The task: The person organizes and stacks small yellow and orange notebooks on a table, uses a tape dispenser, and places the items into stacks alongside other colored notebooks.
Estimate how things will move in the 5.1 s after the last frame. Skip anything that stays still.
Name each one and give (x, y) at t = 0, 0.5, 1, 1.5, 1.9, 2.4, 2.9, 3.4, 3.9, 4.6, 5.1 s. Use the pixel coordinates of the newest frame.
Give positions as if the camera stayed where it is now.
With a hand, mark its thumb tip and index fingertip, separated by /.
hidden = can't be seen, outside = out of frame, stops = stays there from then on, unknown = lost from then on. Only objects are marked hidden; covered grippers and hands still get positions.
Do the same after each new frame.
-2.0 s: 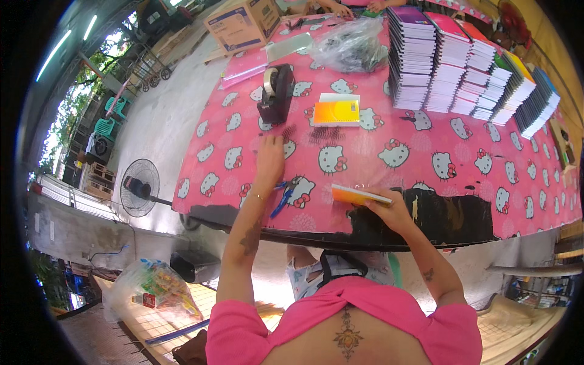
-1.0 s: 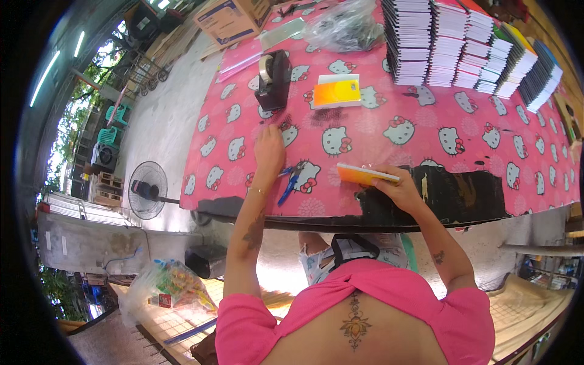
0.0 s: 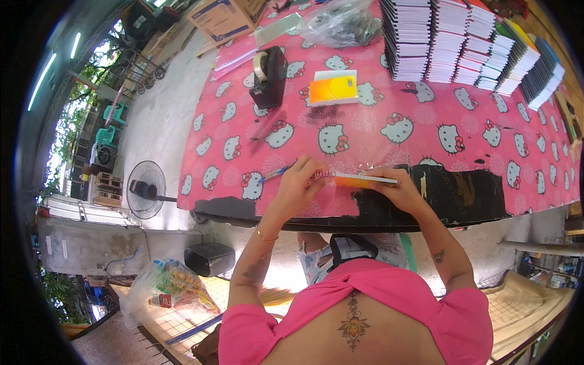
yellow-orange notebook: (363, 182) (360, 188) (359, 185) (357, 192) (361, 199) (344, 196) (371, 201) (373, 204) (376, 163) (378, 171) (379, 171)
blue-handled pliers: (276, 175) (276, 175) (276, 175) (276, 175) (276, 175) (276, 175) (276, 175) (276, 175) (276, 175) (338, 186) (337, 187)
black spiral coil: (321, 174) (331, 178) (331, 170) (332, 184) (327, 192) (339, 191) (371, 199) (374, 203) (369, 168) (366, 179) (370, 179)
left hand: (328, 177)/(327, 165) (338, 185)/(336, 164) (356, 204)/(337, 172) (365, 224)/(345, 188) (367, 218)/(344, 182) (373, 233)/(362, 197) (363, 204)/(364, 189) (367, 205)/(368, 193) (328, 176)/(321, 154) (341, 173)/(345, 181) (343, 173)/(346, 180)
right hand: (371, 186)/(365, 174) (371, 191)/(365, 179) (369, 186)/(363, 176) (361, 198)/(354, 188) (358, 201)/(351, 191) (359, 207)/(353, 192) (365, 208)/(361, 192) (382, 203)/(381, 198) (392, 188)/(383, 172) (393, 200)/(380, 189) (393, 199)/(381, 190)

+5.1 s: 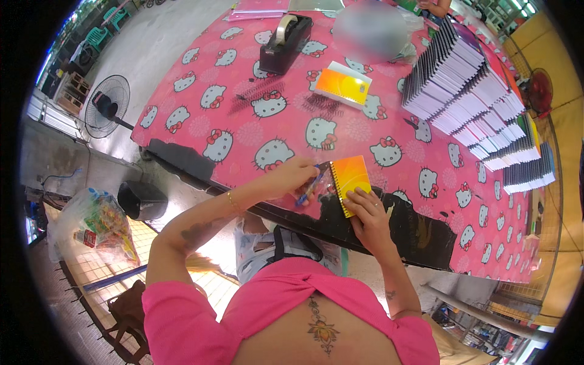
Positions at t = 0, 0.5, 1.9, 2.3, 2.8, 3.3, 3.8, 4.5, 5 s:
yellow-orange notebook: (352, 183) hidden (414, 172) stops
yellow-orange notebook: (342, 87) (342, 87) (352, 181) (349, 183) (348, 187) (351, 191) (339, 198) (327, 185) (331, 184)
blue-handled pliers: (312, 185) (319, 171) (269, 151) stops
black spiral coil: (339, 187) hidden (402, 175) stops
black spiral coil: hidden hidden (266, 83) (316, 164) (318, 166) (340, 166) (334, 177) (326, 175) (333, 175)
left hand: (318, 171)/(317, 179) (315, 178)/(311, 173) (274, 95)/(271, 92) (306, 161)/(311, 154) (317, 171)/(322, 160) (331, 192)/(335, 157) (336, 195)/(332, 148) (341, 223)/(344, 179) (348, 233)/(353, 186)

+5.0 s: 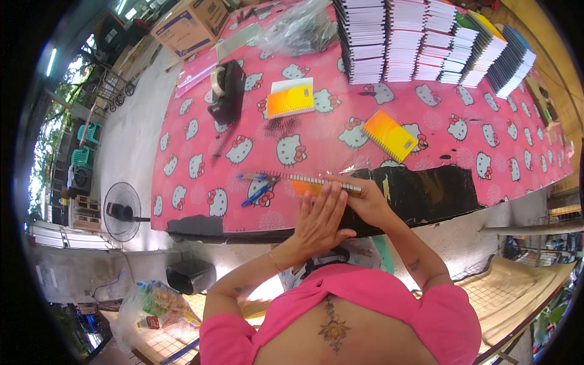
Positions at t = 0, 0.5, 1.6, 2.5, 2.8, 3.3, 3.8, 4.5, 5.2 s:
yellow-orange notebook: (390, 136) (390, 136) (390, 136) (390, 136) (390, 136) (390, 136) (390, 136) (390, 135) (389, 158)
yellow-orange notebook: (326, 186) (349, 194) (339, 165) (335, 159) (340, 176) (341, 177) (344, 178) (338, 166) (363, 149)
blue-handled pliers: (261, 186) (261, 186) (261, 186) (284, 180) (307, 191) (309, 193) (309, 177) (263, 177) (263, 177)
black spiral coil: (315, 180) (348, 193) hidden (315, 173) (330, 179) (330, 181) (338, 185) (331, 179) (384, 148)
left hand: (355, 223)/(337, 180) (343, 196)/(343, 182) (336, 185)/(335, 169) (270, 175)/(282, 176) (297, 180)/(306, 188) (299, 182)/(309, 189) (305, 189)/(301, 179) (309, 185)/(302, 163) (339, 151)/(340, 143)
right hand: (338, 195)/(329, 178) (337, 200)/(333, 190) (353, 182)/(357, 164) (326, 185)/(326, 170) (312, 161)/(298, 162) (317, 166)/(303, 165) (317, 170)/(304, 164) (393, 130)/(391, 115) (377, 147)/(385, 121)

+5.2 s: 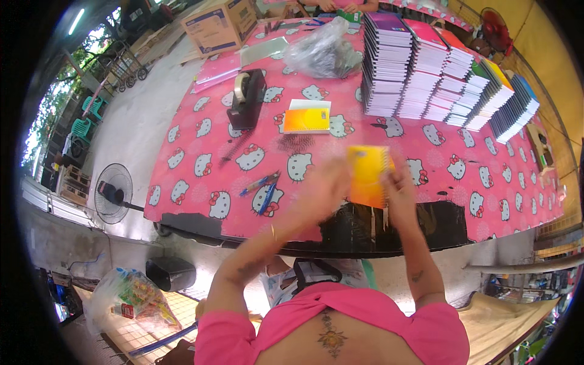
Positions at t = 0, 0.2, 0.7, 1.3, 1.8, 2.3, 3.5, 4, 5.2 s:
yellow-orange notebook: (368, 175) (376, 165) stops
yellow-orange notebook: (307, 120) (307, 120) (305, 120) (346, 197) (330, 192) (331, 194) (334, 207) (338, 200) (337, 213)
black spiral coil: (387, 177) (391, 163) stops
black spiral coil: hidden hidden (235, 146) (235, 146) (234, 140) (294, 187) (295, 201) (317, 188) (310, 204)
left hand: (346, 175)/(348, 167) (304, 130)/(304, 127) (304, 137)/(310, 128) (314, 184)/(320, 171) (251, 145)/(249, 139) (293, 194)/(294, 184) (314, 206)/(309, 185) (336, 230)/(322, 194) (343, 234)/(325, 198)
right hand: (381, 175)/(390, 152) (396, 157)/(400, 143) (390, 166)/(394, 153) (346, 204)/(346, 187) (340, 197)/(339, 184) (339, 200)/(333, 188) (347, 208)/(342, 197) (344, 207)/(341, 191) (332, 217)/(326, 204)

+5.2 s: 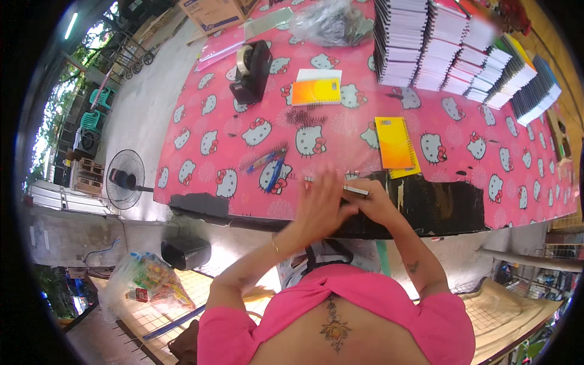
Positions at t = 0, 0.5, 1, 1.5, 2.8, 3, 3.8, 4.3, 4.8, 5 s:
yellow-orange notebook: (349, 190) (331, 186) (358, 192) (358, 192) (354, 181) (353, 181) (357, 180) (398, 140) (405, 142) (404, 141)
blue-handled pliers: (272, 165) (272, 165) (272, 165) (272, 165) (316, 193) (316, 185) (322, 175) (294, 190) stops
black spiral coil: (319, 181) (328, 179) (357, 190) (358, 191) (337, 184) (337, 184) (342, 187) (382, 142) (391, 143) (390, 144)
left hand: (354, 213)/(336, 174) (359, 222)/(346, 181) (350, 192)/(350, 182) (352, 198)/(352, 186) (316, 172)/(322, 185) (319, 173)/(323, 185) (320, 183)/(317, 169) (297, 165)/(293, 148) (322, 101)/(322, 95) (323, 105)/(322, 102)
right hand: (343, 195)/(337, 180) (345, 198)/(341, 186) (352, 194)/(349, 180) (368, 191)/(372, 186) (360, 213)/(350, 193) (360, 213)/(350, 193) (362, 211)/(353, 191) (389, 167)/(390, 145) (388, 187)/(391, 170) (389, 186)/(390, 172)

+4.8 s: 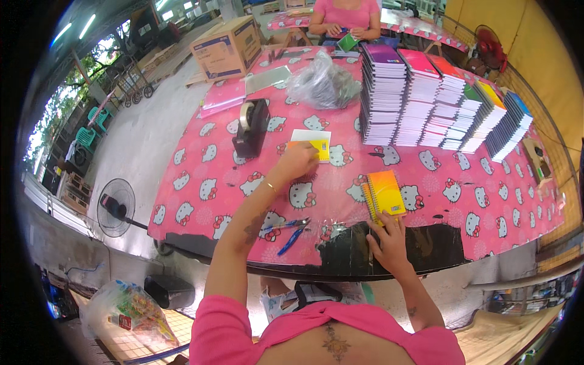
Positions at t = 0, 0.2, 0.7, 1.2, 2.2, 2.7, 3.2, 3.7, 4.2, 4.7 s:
yellow-orange notebook: (312, 150) (308, 149) (356, 184) (342, 226) (341, 228) (340, 233) (333, 236) (336, 238) (327, 236) (319, 235)
black spiral coil: hidden hidden hidden (252, 187) (306, 218) (318, 222) (316, 219) (314, 228) (304, 231) (313, 228)
left hand: (314, 159)/(313, 153) (314, 163)/(313, 160) (349, 185)/(356, 176) (261, 198)/(259, 190) (307, 223)/(309, 213) (316, 227)/(318, 217) (318, 223)/(310, 217) (313, 233)/(314, 221) (308, 237)/(308, 228) (306, 235)/(310, 224)
right hand: (371, 235)/(374, 220) (373, 233)/(373, 221) (368, 227)/(378, 207) (351, 231)/(353, 220) (350, 235)/(345, 226) (352, 236)/(346, 226) (346, 238)/(339, 225) (349, 240)/(341, 229) (330, 242)/(331, 217) (325, 237)/(324, 225)

